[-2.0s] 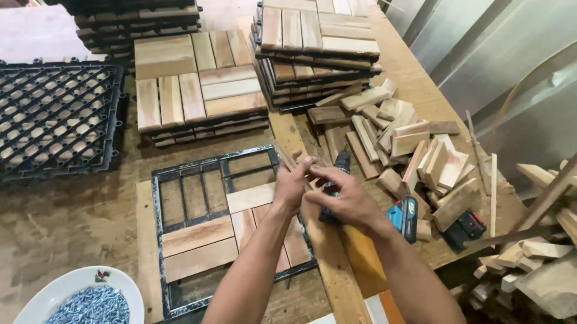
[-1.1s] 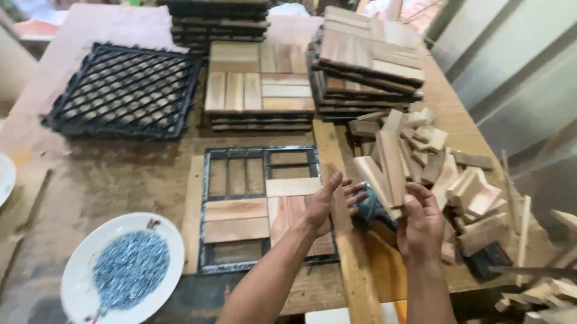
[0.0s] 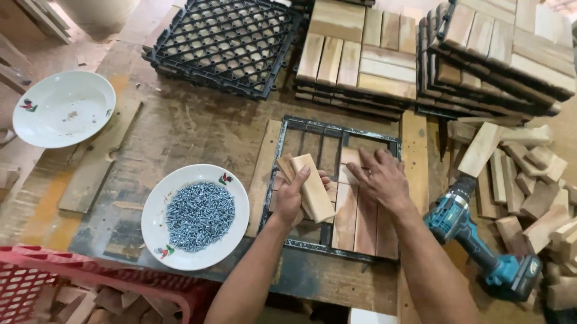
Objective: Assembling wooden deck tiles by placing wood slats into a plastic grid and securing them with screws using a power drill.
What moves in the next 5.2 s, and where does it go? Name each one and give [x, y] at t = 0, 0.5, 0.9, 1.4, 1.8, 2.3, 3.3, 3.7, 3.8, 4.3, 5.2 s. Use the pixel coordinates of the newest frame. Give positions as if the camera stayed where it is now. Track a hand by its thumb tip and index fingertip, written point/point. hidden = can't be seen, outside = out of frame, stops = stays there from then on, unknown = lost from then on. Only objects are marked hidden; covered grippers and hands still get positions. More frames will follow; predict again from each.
pinkish wood slat: [353, 157] [353, 155] [349, 158] [370, 163] stops
yellowish wood slat: [313, 187] [315, 186] [314, 187] [370, 146] [356, 133] [357, 134] [374, 144] stops
reddish-brown wood slat: [287, 169] [288, 168] [288, 168] [315, 181] [316, 176] [314, 173] [313, 179] [312, 212] [300, 233] [305, 235] [301, 232]
left hand: [309, 168]/[319, 173] [310, 165]/[323, 171] [302, 164]/[322, 165] [317, 161]/[325, 152] [320, 160]/[326, 150] [319, 159]/[323, 149] [297, 151]/[318, 149] [309, 197]/[313, 173] [279, 209]/[261, 183] [318, 265]/[304, 221] [348, 290]/[342, 219]
right hand: [355, 170]/[361, 151] [360, 159]/[359, 144] [342, 156]/[365, 138] [373, 159]/[374, 146] [357, 132]/[366, 129] [360, 142]/[359, 126] [333, 184]/[353, 160] [320, 237]/[325, 207] [320, 250]/[316, 227] [316, 246]/[321, 220] [430, 178]/[444, 168]

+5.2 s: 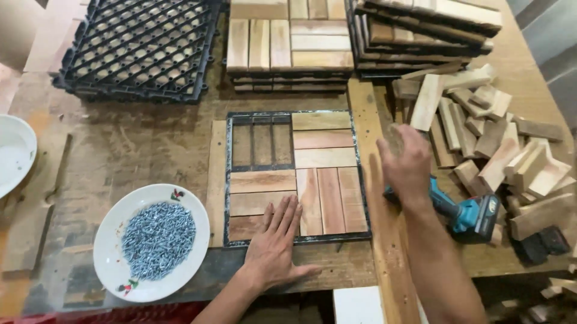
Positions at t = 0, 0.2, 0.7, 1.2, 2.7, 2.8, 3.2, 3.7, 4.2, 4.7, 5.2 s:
pale cream wood slat: [426, 102] [427, 98] [344, 156] [314, 180] [229, 188] [230, 186] [240, 179] [261, 136] stops
dark brown wood slat: hidden hidden [545, 168] [528, 149] [278, 129] [280, 126] [278, 131] [284, 136] stops
left hand: [323, 270]/[301, 204] [341, 253]/[325, 187] [350, 155]/[341, 150] [316, 174]/[313, 163] [237, 183]/[226, 176] [237, 184]/[226, 177] [236, 177]/[237, 166] [259, 137]/[252, 135] [263, 137]/[254, 131] [307, 172]/[289, 146] [390, 188]/[365, 160]
right hand: [379, 141]/[392, 128] [400, 120]/[433, 112] [435, 144]/[448, 135] [539, 147]/[527, 147] [269, 138]/[275, 118] [267, 136]/[275, 115] [262, 166]/[279, 137] [273, 180]/[279, 156] [273, 177]/[277, 154] [314, 187]/[314, 173] [485, 162]/[502, 160]

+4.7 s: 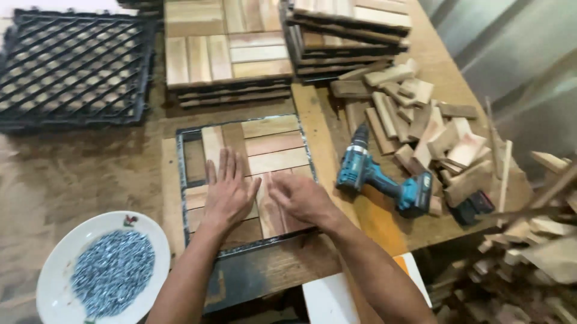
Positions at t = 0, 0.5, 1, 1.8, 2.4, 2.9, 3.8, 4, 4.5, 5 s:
black plastic grid: [72, 67] [72, 67] [72, 67] [72, 67] [72, 67] [79, 72] [245, 137] [265, 169] [246, 165] [251, 190]
light pink wood slat: [430, 135] [437, 132] [275, 157] [184, 155] [185, 150] [189, 157] hidden hidden hidden hidden
left hand: [261, 179]/[241, 157] [338, 182]/[314, 159] [261, 183]/[255, 166] [200, 163]/[188, 150] [206, 167]/[194, 154] [136, 116]/[139, 126] [185, 223]/[186, 200] [193, 238]/[193, 212] [209, 230]/[186, 200] [238, 227]/[198, 195]
right hand: [270, 193]/[269, 179] [417, 146]/[432, 142] [291, 162]/[288, 152] [207, 193]/[199, 172] [202, 199]/[198, 168] [192, 197]/[197, 169] [341, 160]/[321, 148] [334, 216]/[331, 185] [327, 236]/[332, 207] [314, 244]/[315, 220]

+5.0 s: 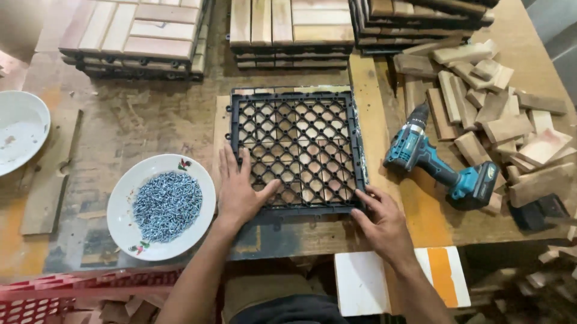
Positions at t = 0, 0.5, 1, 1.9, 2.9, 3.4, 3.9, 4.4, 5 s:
black plastic grid: [296, 151] [288, 143] [286, 139] [285, 126] [288, 131] [295, 141] [295, 137] [297, 135] [293, 129]
left hand: [280, 183]/[245, 148] [284, 173]/[249, 146] [288, 173]/[252, 147] [315, 156]/[290, 130] [281, 127]/[247, 112] [245, 108]/[234, 103] [237, 101]/[232, 97] [270, 93]/[261, 95] [271, 89]/[259, 93]
right hand: [352, 212]/[357, 189] [355, 191]/[358, 172] [319, 140]/[343, 121] [317, 110]/[345, 85] [323, 139]/[345, 115] [343, 98]/[357, 84] [343, 97]/[349, 82] [329, 87]/[337, 89] [322, 91]/[331, 91]

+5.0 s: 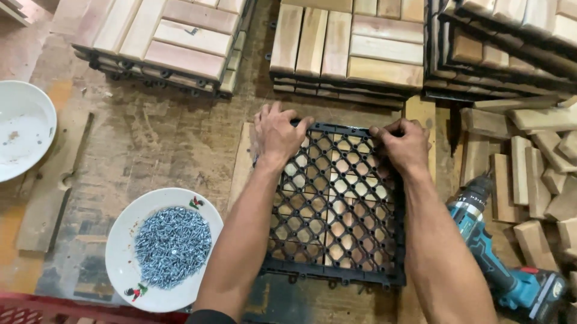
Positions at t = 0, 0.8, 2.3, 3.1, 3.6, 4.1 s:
left hand: [311, 120]/[297, 121] [312, 123]/[297, 121] [320, 212]/[297, 166] [317, 237]/[291, 189] [321, 236]/[291, 191] [280, 216]/[271, 190]
right hand: [370, 135]/[381, 135] [320, 224]/[343, 187] [324, 233]/[339, 200] [371, 224]/[392, 191] [341, 224]/[368, 197] [302, 233]/[304, 201]

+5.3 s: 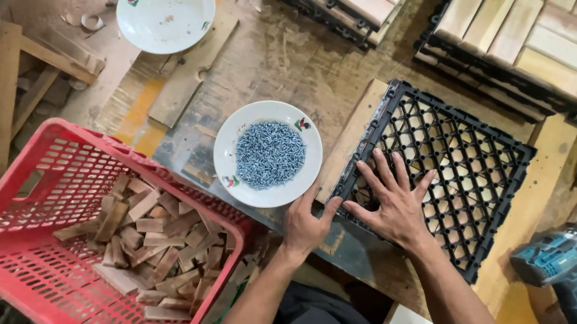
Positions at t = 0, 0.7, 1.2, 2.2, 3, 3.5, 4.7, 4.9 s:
white bowl of screws: [268, 154] [269, 97] stops
left hand: [343, 197]/[323, 174] [345, 196]/[329, 176] [341, 194]/[334, 173] [411, 150]/[391, 114] [437, 179]/[392, 118] [427, 179]/[387, 120] [454, 204]/[428, 136] [450, 204]/[424, 136]
right hand: [348, 202]/[357, 163] [346, 203]/[357, 162] [345, 204]/[358, 160] [473, 174]/[510, 157] [469, 212]/[511, 192] [568, 215]/outside [516, 114]/outside [539, 99]/outside

